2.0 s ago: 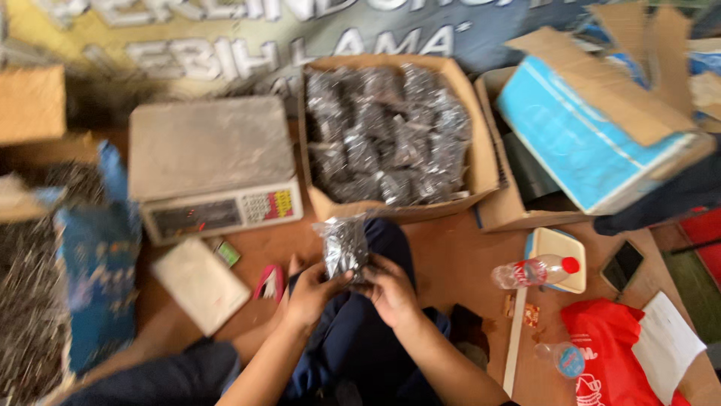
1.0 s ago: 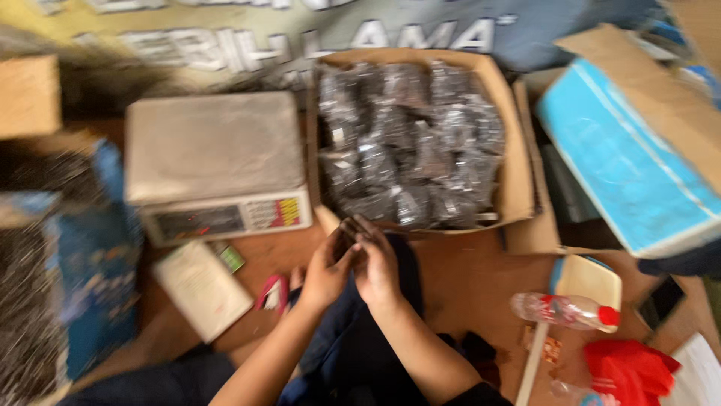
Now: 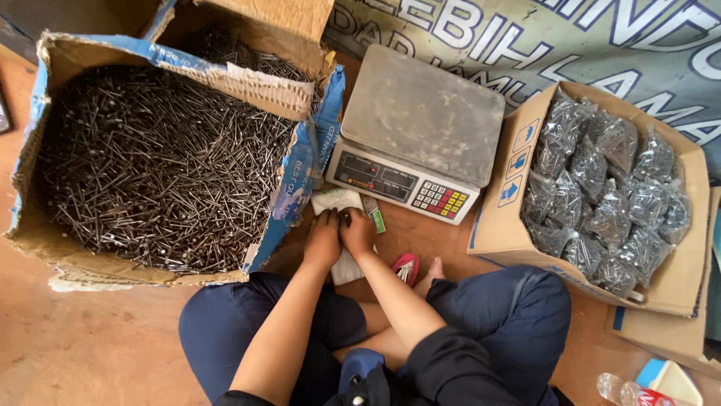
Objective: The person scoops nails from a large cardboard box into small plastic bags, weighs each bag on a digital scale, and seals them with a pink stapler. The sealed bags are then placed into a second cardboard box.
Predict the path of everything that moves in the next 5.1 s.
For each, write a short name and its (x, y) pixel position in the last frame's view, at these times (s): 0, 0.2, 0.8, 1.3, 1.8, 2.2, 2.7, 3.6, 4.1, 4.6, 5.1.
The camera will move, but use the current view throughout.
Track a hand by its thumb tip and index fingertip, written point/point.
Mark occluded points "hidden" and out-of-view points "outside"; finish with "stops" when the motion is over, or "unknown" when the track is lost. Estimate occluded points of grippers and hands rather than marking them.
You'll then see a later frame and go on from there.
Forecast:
small open clear plastic bag: (337, 208) (344, 213) (358, 221) (359, 248) (345, 242) (344, 244) (317, 226) (162, 185) (159, 167) (181, 173) (199, 164)
handful of nails: hidden hidden hidden hidden hidden hidden hidden hidden hidden (216, 128) (162, 134)
left hand: (337, 236)/(333, 209) (352, 228)/(339, 208) (359, 231)/(349, 230) (352, 248)/(353, 248) (333, 239)/(339, 228) (332, 234)/(333, 226) (281, 223)/(282, 224) (148, 190)/(141, 180) (153, 177)/(147, 171) (188, 187)/(179, 183) (213, 185)/(206, 178)
right hand: (341, 215)/(342, 212) (353, 220)/(354, 215) (348, 252)/(363, 231) (379, 236)/(386, 226) (370, 228)/(375, 216) (357, 268)/(351, 239) (343, 249)/(347, 199) (242, 157)/(194, 139) (228, 154)/(201, 151) (233, 126)/(200, 112) (178, 143)/(139, 128)

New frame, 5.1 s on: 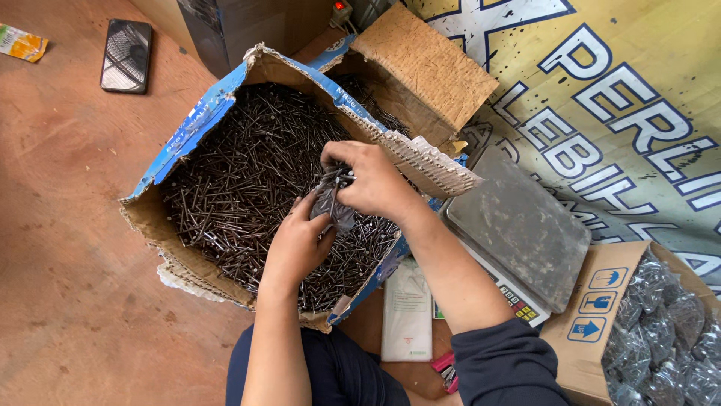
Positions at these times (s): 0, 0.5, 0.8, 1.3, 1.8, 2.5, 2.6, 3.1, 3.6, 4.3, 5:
small open clear plastic bag: (330, 206) (327, 211) (324, 214) (328, 208) (327, 217) (324, 209) (323, 209) (323, 210) (327, 210) (313, 203) (312, 208)
handful of nails: (336, 179) (332, 194) (326, 205) hidden hidden hidden hidden hidden hidden hidden hidden
handful of nails: hidden hidden hidden hidden hidden hidden hidden hidden hidden (316, 176) (311, 203)
right hand: (345, 191)/(321, 167) (332, 203)/(324, 184) (329, 209)/(322, 195) (352, 227)/(334, 227) (349, 178)/(338, 171) (315, 180)/(315, 140) (318, 178)/(318, 140) (321, 179)/(317, 147) (330, 171)/(321, 150) (328, 200)/(319, 190) (331, 212)/(322, 196)

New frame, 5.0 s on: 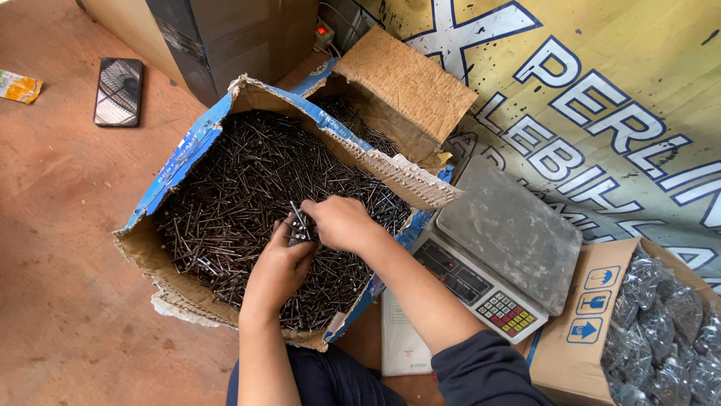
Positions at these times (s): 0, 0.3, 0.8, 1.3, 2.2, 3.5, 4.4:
left hand: (316, 253)/(319, 249) (314, 254)/(315, 249) (316, 244)/(317, 240) (312, 229)/(309, 222) (278, 225)/(270, 224) (283, 216)/(286, 219) (274, 218)/(274, 222)
right hand: (319, 230)/(310, 215) (320, 206)/(309, 203) (324, 206)/(321, 198) (312, 217)/(314, 210) (322, 231)/(303, 193) (317, 215)/(299, 205) (321, 245)/(300, 243)

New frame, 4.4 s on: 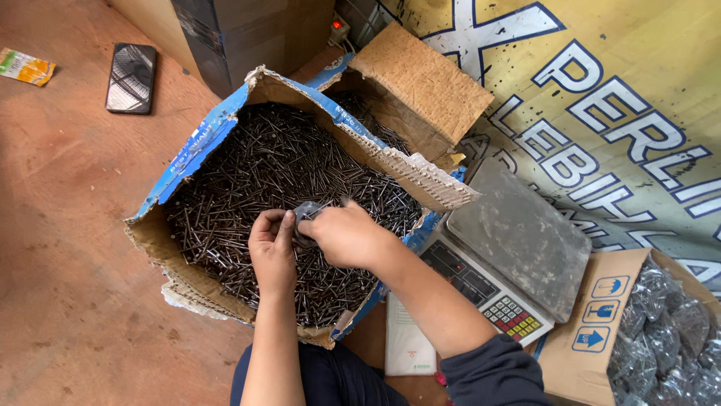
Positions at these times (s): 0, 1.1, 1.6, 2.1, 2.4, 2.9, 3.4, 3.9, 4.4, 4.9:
small open clear plastic bag: (308, 220) (306, 227) (306, 226) (316, 226) (318, 226) (321, 220) (330, 227) (325, 234) (331, 223) (332, 244)
handful of nails: hidden hidden hidden hidden hidden (353, 203) (345, 211) (327, 228) hidden hidden
left hand: (285, 212)/(285, 216) (281, 213)/(283, 217) (272, 213)/(276, 217) (291, 218)/(283, 214) (302, 225)/(304, 215) (321, 235)/(327, 231) (323, 245)/(335, 243) (328, 249)/(338, 247) (331, 248)/(339, 247) (292, 237)/(298, 245)
right hand: (332, 242)/(311, 239) (304, 227)/(299, 216) (340, 204)/(335, 200) (344, 242)/(323, 210) (345, 226)/(339, 217) (370, 207)/(356, 198) (366, 219)/(346, 206) (332, 217)/(325, 216) (356, 218)/(351, 223) (373, 216)/(366, 224)

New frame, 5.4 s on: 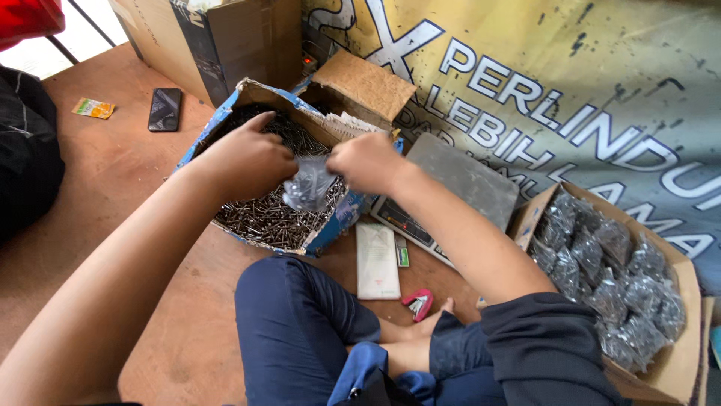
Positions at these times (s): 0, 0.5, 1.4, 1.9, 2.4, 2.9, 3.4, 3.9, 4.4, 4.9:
small open clear plastic bag: (309, 186) (422, 262) (465, 192) (465, 192) (465, 192) (466, 192) (423, 199) (292, 169) (290, 162) (291, 162)
left hand: (281, 170)/(283, 176) (409, 237)/(409, 232) (399, 273)/(419, 255) (382, 309)/(396, 282) (385, 310)/(398, 283) (429, 235)/(451, 225) (409, 172)/(412, 172) (279, 175)/(281, 174) (281, 171)/(286, 168) (287, 172)/(292, 172)
right hand: (352, 167)/(339, 170) (457, 239)/(454, 238) (438, 283)/(434, 272) (419, 301)/(416, 296) (414, 303)/(411, 297) (458, 231)/(453, 220) (447, 173)/(443, 174) (307, 158)/(297, 155) (312, 232)/(297, 213) (317, 214)/(308, 211)

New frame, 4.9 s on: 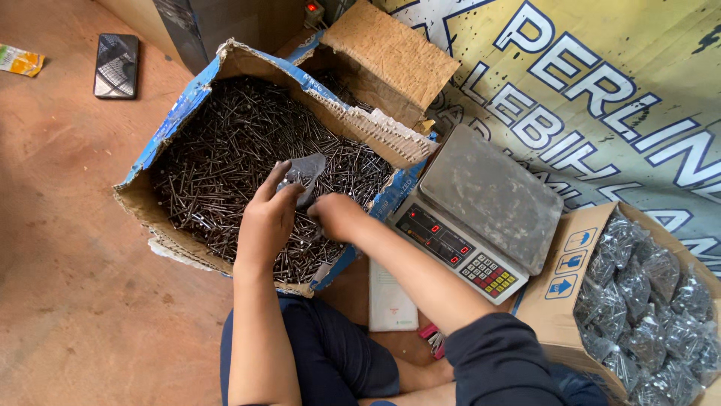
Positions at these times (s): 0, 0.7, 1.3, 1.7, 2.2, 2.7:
small open clear plastic bag: (302, 178) (294, 182) (296, 186) (295, 187) (293, 188) (339, 195)
left hand: (294, 190)/(302, 189) (295, 192)/(304, 190) (290, 194)/(300, 192) (294, 196)/(300, 195) (286, 197)/(293, 194) (308, 183)/(310, 175)
right hand: (327, 227)/(314, 222) (313, 157)/(290, 153) (322, 186)/(291, 186) (312, 171)/(297, 173) (314, 179)/(293, 176) (376, 170)/(373, 177)

